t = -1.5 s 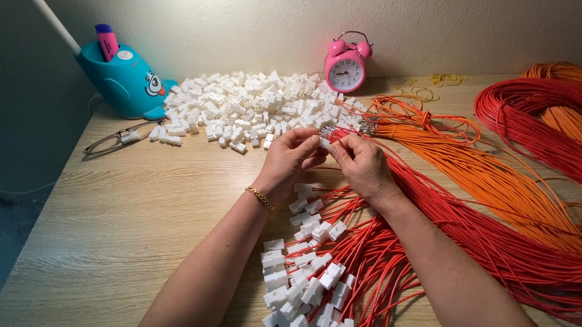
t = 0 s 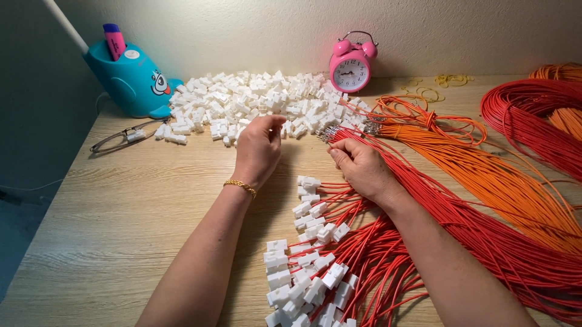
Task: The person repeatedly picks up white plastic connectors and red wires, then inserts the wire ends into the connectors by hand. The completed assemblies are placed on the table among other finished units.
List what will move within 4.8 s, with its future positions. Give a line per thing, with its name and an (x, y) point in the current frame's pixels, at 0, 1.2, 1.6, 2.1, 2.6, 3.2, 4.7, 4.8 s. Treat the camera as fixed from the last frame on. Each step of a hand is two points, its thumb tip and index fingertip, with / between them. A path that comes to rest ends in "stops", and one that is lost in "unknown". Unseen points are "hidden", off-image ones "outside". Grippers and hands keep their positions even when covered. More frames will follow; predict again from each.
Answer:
white plastic connector: hidden (308, 134) (311, 139) (311, 138) (315, 139) (316, 140) (320, 140) (321, 140)
left hand: (277, 127)/(285, 120) (309, 137)/(308, 126) (308, 136)/(307, 126) (306, 135)/(307, 125) (311, 136)/(312, 126) (311, 135)/(312, 127) (316, 137)/(315, 127) (315, 137)/(314, 126)

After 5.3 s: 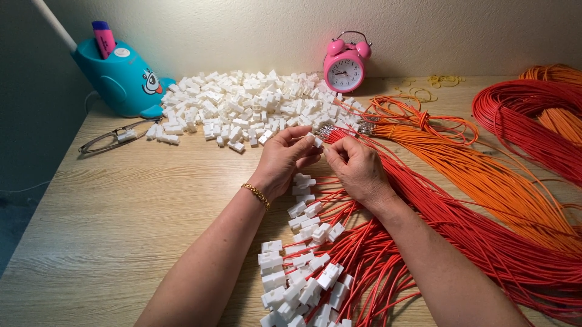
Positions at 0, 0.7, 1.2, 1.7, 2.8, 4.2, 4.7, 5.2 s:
white plastic connector: (316, 141) (318, 141) (317, 141) (317, 140) (306, 173) (306, 173) (306, 173) hidden
white plastic connector: hidden hidden hidden hidden (310, 136) (323, 145) (314, 150) hidden
left hand: (312, 138)/(310, 129) (311, 136)/(311, 129) (309, 136)/(310, 128) (309, 136)/(311, 128) (302, 132)/(304, 125) (317, 138)/(318, 132) (311, 147)/(319, 137) (312, 151)/(324, 148)
right hand: (328, 150)/(329, 153) (329, 149)/(331, 152) (327, 149)/(329, 151) (328, 149)/(332, 155) (328, 150)/(334, 155) (327, 148)/(332, 153) (349, 136)/(350, 135) (348, 151)/(361, 137)

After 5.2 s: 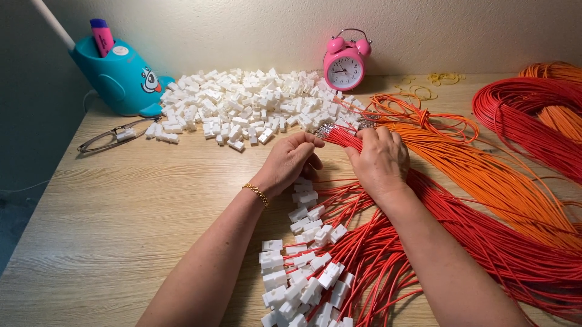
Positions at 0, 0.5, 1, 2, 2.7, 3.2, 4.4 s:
bundle of red wires with metal tips: (446, 209) (448, 211) (446, 215) (429, 208) (439, 218) (450, 220) (477, 232)
bunch of red wires with white connectors: (331, 263) (331, 263) (331, 263) (331, 263) (331, 263) (337, 276) (322, 273)
left hand: (312, 150)/(324, 146) (311, 151)/(316, 139) (310, 144)/(309, 130) (301, 136)/(302, 125) (267, 144)/(269, 140) (356, 218)/(333, 184) (334, 180)/(329, 167)
right hand: (348, 150)/(361, 136) (354, 143)/(362, 138) (347, 141)/(356, 142) (326, 147)/(328, 149) (331, 146)/(334, 150) (349, 131)/(350, 141) (369, 116)/(365, 127)

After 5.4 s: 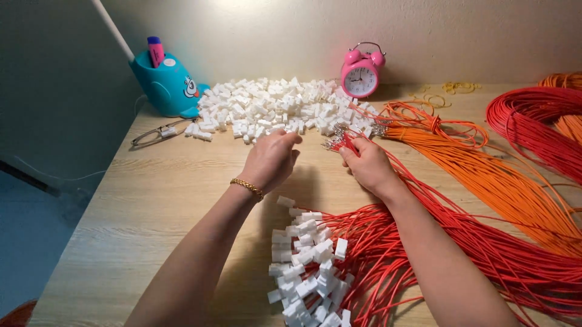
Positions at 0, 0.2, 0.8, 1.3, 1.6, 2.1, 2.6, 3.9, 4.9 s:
white plastic connector: hidden hidden hidden hidden hidden (317, 140) (319, 141) (326, 149) (324, 163)
left hand: (295, 153)/(298, 143) (285, 150)/(286, 145) (285, 145)/(287, 147) (327, 147)/(330, 138) (332, 145)/(330, 146) (315, 138)/(320, 129) (313, 134)/(319, 128) (325, 147)/(330, 135) (327, 163)/(334, 157)
right hand: (342, 151)/(342, 155) (349, 145)/(351, 148) (343, 150)/(344, 150) (341, 148)/(343, 148) (338, 153)/(342, 154) (347, 145)/(350, 154) (342, 145)/(346, 151) (339, 153)/(343, 156) (352, 135)/(354, 148)

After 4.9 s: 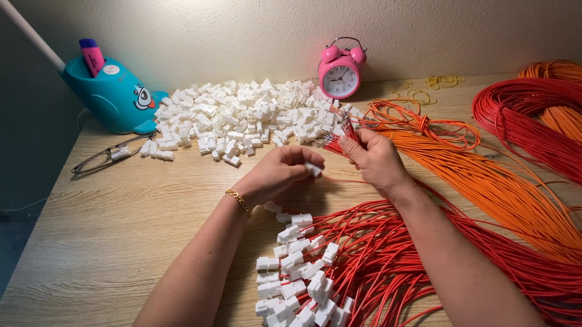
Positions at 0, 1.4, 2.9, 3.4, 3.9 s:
left hand: (316, 169)/(323, 161) (309, 125)/(306, 117) (314, 145)/(313, 145) stops
right hand: (340, 137)/(343, 150) (340, 136)/(341, 154) (326, 153)/(331, 152) (321, 158)/(326, 153) (318, 155)/(325, 153)

